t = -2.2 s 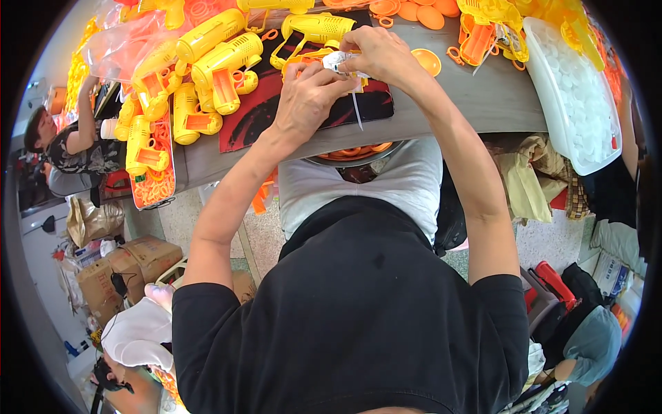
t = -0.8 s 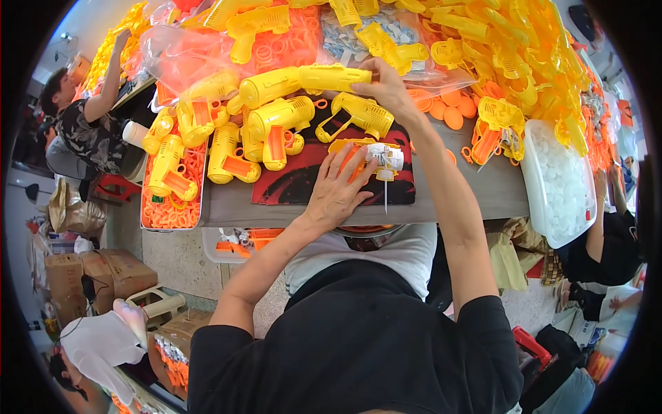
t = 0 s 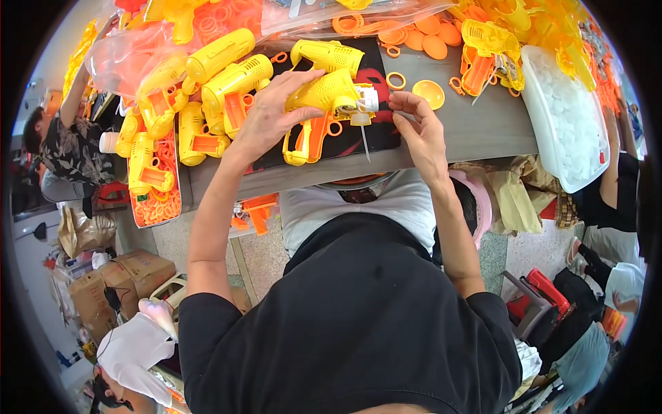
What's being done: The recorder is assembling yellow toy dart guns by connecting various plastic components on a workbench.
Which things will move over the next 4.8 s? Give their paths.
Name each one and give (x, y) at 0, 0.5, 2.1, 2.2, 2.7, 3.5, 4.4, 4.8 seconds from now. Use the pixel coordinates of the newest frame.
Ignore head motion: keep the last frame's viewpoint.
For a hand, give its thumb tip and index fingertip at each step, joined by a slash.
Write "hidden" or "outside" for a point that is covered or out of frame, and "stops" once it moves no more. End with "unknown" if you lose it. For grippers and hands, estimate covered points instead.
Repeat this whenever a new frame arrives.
yellow gun shell half: (323, 95) (338, 94) hidden hidden hidden hidden hidden hidden
yellow gun shell half: (489, 38) (489, 38) (489, 38) (489, 38) (489, 38) (489, 38) (426, 24) (415, 37)
left hand: (322, 114)/(322, 72) (343, 117)/(326, 68) (424, 175)/(461, 161) (427, 178)/(458, 161) (439, 181)/(463, 172) (445, 180)/(467, 166) (329, 67)/(347, 38) (326, 73)/(348, 41)
right hand: (396, 114)/(393, 96) (378, 132)/(383, 95) (532, 145)/(533, 148) (522, 142)/(524, 143) (527, 140)/(528, 140) (479, 109)/(491, 100) (430, 49)/(426, 39) (407, 62)/(404, 52)

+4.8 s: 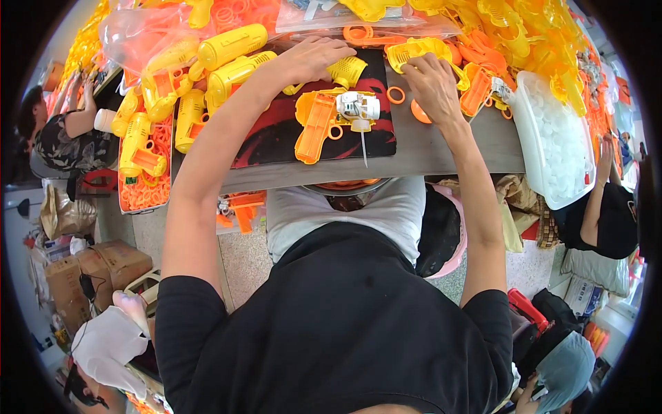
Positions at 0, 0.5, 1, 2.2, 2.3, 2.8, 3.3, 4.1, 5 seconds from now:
yellow toy gun body with orange grip and white motor: (327, 116) (327, 116) (313, 134) (314, 140) (311, 141) (323, 124) (342, 121) (305, 85) (281, 101)
yellow gun shell half: (417, 53) (350, 69) (344, 108) (344, 116) (344, 115) (333, 112) (336, 114) (292, 85) (266, 109)
left hand: (327, 79)/(353, 51) (346, 100)/(370, 37) (337, 127)/(357, 89) (326, 132)/(353, 92) (325, 134)/(352, 93) (327, 125)/(321, 91) (359, 143)/(341, 102) (325, 120)/(314, 66) (299, 118)/(274, 77)
right hand: (406, 76)/(405, 66) (408, 96)/(395, 77) (365, 129)/(378, 78) (362, 135)/(369, 87) (363, 133)/(370, 86) (364, 139)/(370, 102) (343, 127)/(340, 91) (377, 125)/(381, 72) (356, 122)/(353, 113)

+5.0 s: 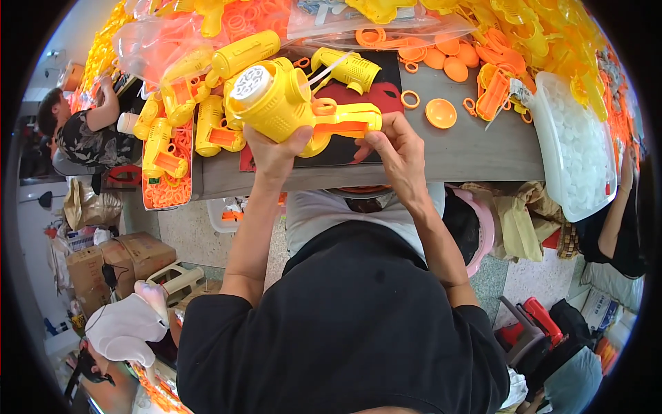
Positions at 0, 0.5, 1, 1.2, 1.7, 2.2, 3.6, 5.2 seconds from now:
yellow toy gun body with orange grip and white motor: (295, 109) (300, 106) (290, 115) (290, 114) (300, 108) (299, 115) (359, 121) (186, 78)
yellow gun shell half: (279, 117) (289, 119) (274, 122) (275, 123) (285, 115) (284, 121) (355, 127) (181, 73)
left hand: (310, 127)/(286, 85) (320, 127)/(289, 89) (297, 137)/(280, 81) (305, 140)/(289, 80) (312, 134)/(305, 78) (306, 138)/(307, 85) (365, 150)/(343, 108) (141, 98)/(139, 96)
right hand: (369, 130)/(367, 120) (372, 122)/(372, 113) (356, 143)/(352, 110) (357, 144)/(355, 110) (362, 147)/(365, 113) (356, 159)/(363, 120) (360, 149)/(368, 88) (465, 141)/(467, 129)

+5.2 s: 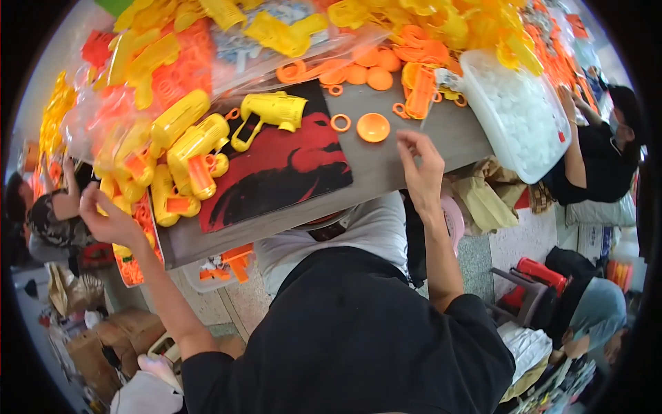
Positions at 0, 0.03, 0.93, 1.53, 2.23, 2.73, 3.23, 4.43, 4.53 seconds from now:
yellow toy gun body with orange grip and white motor: (426, 88) (426, 88) (417, 95) (276, 173) (275, 164) (273, 158) (276, 156) (274, 158) (271, 162)
small translucent white cap: hidden hidden hidden hidden (334, 175) (333, 169) (332, 171) (292, 178) (292, 182)
left hand: (95, 183)/(93, 181) (115, 179)/(112, 177) (395, 76)/(389, 75) (244, 167)/(242, 164) (273, 222)/(282, 210) (306, 184)/(306, 177) (314, 182)/(314, 172) (293, 189)/(291, 166) (293, 194)/(291, 171)
right hand: (403, 147)/(402, 134) (411, 140)/(411, 127) (466, 119)/(467, 111) (471, 68)/(470, 58) (346, 174)/(329, 161) (345, 159)/(325, 163) (344, 154)/(328, 169) (327, 161)/(330, 152) (318, 161)/(319, 151)

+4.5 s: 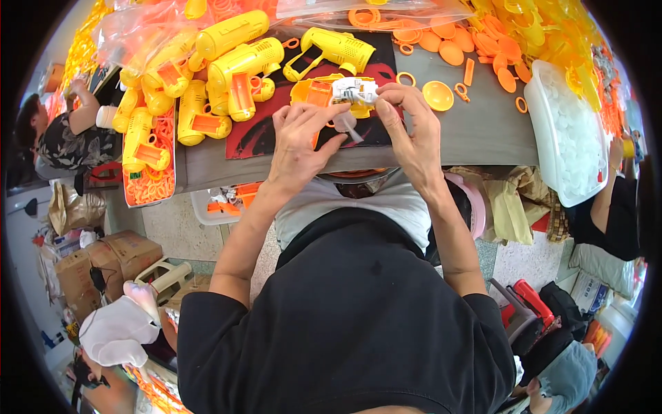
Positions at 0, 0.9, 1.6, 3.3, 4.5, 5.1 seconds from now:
yellow gun shell half with open handle frame: (337, 49) (337, 49) (337, 49) (359, 46) (391, 50) (391, 50)
yellow toy gun body with orange grip and white motor: (331, 93) (331, 87) (329, 90) (333, 99) (345, 97) (340, 97)
small translucent white cap: (344, 122) (362, 111) stops
left hand: (343, 136)/(348, 110) (354, 117)/(362, 107) (344, 121)/(357, 111) (333, 127)/(334, 101) (345, 145)/(344, 106) (340, 145)/(337, 105)
right hand: (381, 107)/(385, 97) (354, 89)/(357, 73) (353, 89)/(354, 73) (382, 61)/(387, 35) outside outside

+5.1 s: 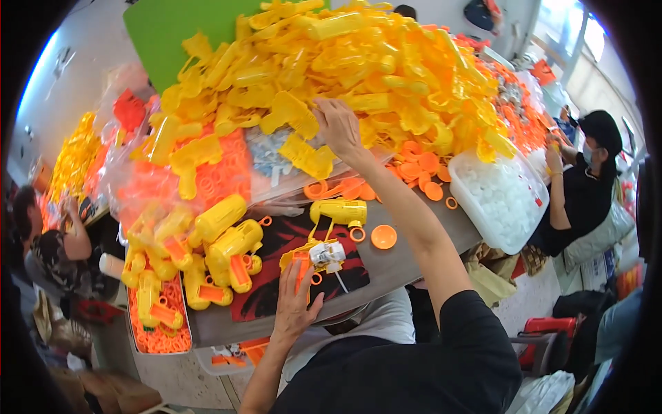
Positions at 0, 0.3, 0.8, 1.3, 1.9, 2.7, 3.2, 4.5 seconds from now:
yellow toy gun body with orange grip and white motor: (312, 261) (311, 259) (308, 261) (313, 259) (317, 273) (303, 282) (300, 292) (301, 291)
yellow gun shell half with open handle frame: hidden hidden hidden (482, 51) (359, 162) (323, 252) (319, 261) (320, 265)
left hand: (321, 296)/(312, 268) (317, 296)/(312, 268) (311, 296)/(306, 269) (309, 292)/(309, 266) (299, 260)/(271, 229) (317, 267)/(321, 234) (311, 279)/(317, 246) (312, 283)/(319, 242)
right hand: (319, 111)/(320, 99) (419, 82)/(426, 70) (452, 90)/(464, 87) (500, 57)/(494, 59) (405, 145)/(390, 148) (342, 261)/(336, 225) (337, 271)/(328, 234) (328, 266)/(326, 238)

